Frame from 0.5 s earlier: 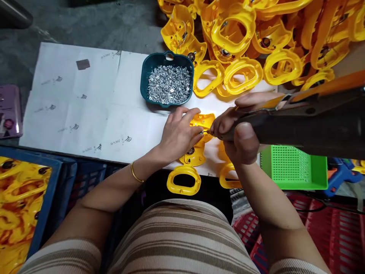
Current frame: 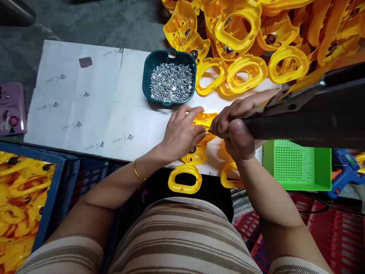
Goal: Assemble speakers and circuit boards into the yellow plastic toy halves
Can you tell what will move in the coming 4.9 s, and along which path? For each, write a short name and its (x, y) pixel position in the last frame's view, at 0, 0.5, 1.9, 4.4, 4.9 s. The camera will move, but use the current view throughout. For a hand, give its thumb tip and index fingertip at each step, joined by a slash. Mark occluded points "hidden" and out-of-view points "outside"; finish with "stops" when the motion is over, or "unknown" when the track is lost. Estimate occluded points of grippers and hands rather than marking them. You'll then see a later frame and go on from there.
yellow plastic toy half: (228, 155) (228, 155) (252, 153) (245, 152) (238, 151)
left hand: (205, 132)/(203, 130) (199, 133)/(202, 131) (249, 132)/(240, 135) (246, 134)/(235, 137) (247, 134)/(237, 138)

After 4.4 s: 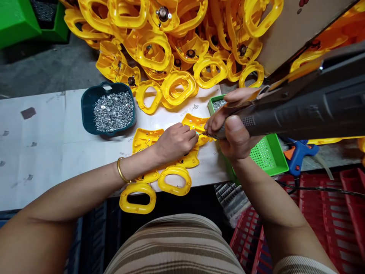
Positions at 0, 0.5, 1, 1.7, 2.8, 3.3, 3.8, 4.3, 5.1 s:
yellow plastic toy half: (144, 164) (144, 164) (144, 164) (159, 157) (149, 157) stops
dark electric screwdriver: hidden hidden (338, 95) (317, 184) (330, 188) (295, 184) (274, 205) hidden (229, 229)
left hand: (194, 135)/(190, 140) (197, 134)/(193, 140) (196, 133)/(193, 137) (178, 158)/(174, 129) (126, 97)/(131, 102) (128, 104)/(132, 103) (181, 179)/(186, 172) (184, 180)/(187, 172) (184, 178)/(188, 173)

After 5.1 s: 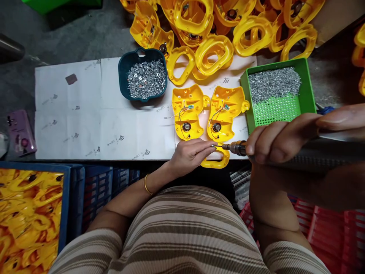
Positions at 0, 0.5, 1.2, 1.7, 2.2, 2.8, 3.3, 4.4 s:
yellow plastic toy half: (220, 126) (220, 126) (220, 127) (220, 127) (227, 130) (224, 123) stops
dark electric screwdriver: (314, 151) (306, 148) (318, 128) (310, 124) (364, 110) (317, 114) hidden (322, 144)
left hand: (216, 148)/(218, 145) (217, 151)/(220, 146) (218, 152)/(214, 140) (217, 151)/(216, 140) (227, 157)/(225, 143) (163, 76)/(163, 79) (189, 112)/(193, 108) (214, 147)/(217, 143)

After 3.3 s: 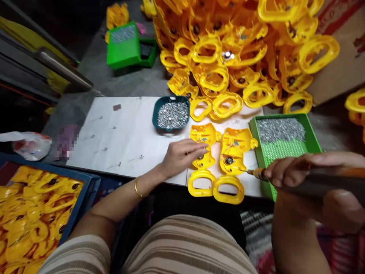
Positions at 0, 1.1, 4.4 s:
dark electric screwdriver: hidden (304, 197) (282, 172)
left hand: (203, 147)/(207, 144) (222, 181)/(226, 178) (179, 114)/(180, 115)

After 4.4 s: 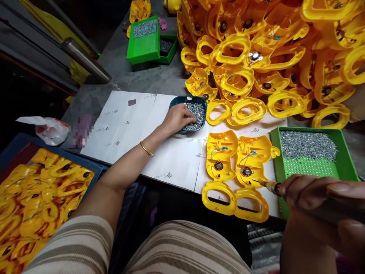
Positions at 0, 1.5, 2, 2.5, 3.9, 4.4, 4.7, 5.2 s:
dark electric screwdriver: (325, 205) (299, 213) (289, 210) (287, 190) (314, 184) (310, 193) (309, 199) (307, 213)
left hand: (194, 116)/(194, 117) (223, 182)/(227, 181) (223, 188)/(223, 174) (215, 210)/(229, 191) (211, 152)/(217, 144) (195, 117)/(196, 117) (201, 135)/(206, 134) (216, 176)/(221, 163)
right hand: (338, 217)/(341, 197) (311, 237)/(291, 192) unknown

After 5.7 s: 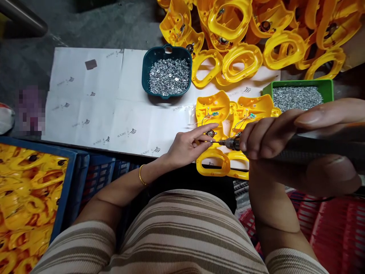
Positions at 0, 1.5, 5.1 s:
yellow plastic toy half: (212, 131) (212, 131) (201, 119)
yellow plastic toy half: (244, 128) (244, 128) (258, 185)
dark electric screwdriver: hidden (266, 126) outside
blue hot glue gun: (336, 165) (336, 165) (353, 257)
left hand: (209, 142)/(216, 125) (211, 166)/(225, 161) (232, 177)/(243, 138)

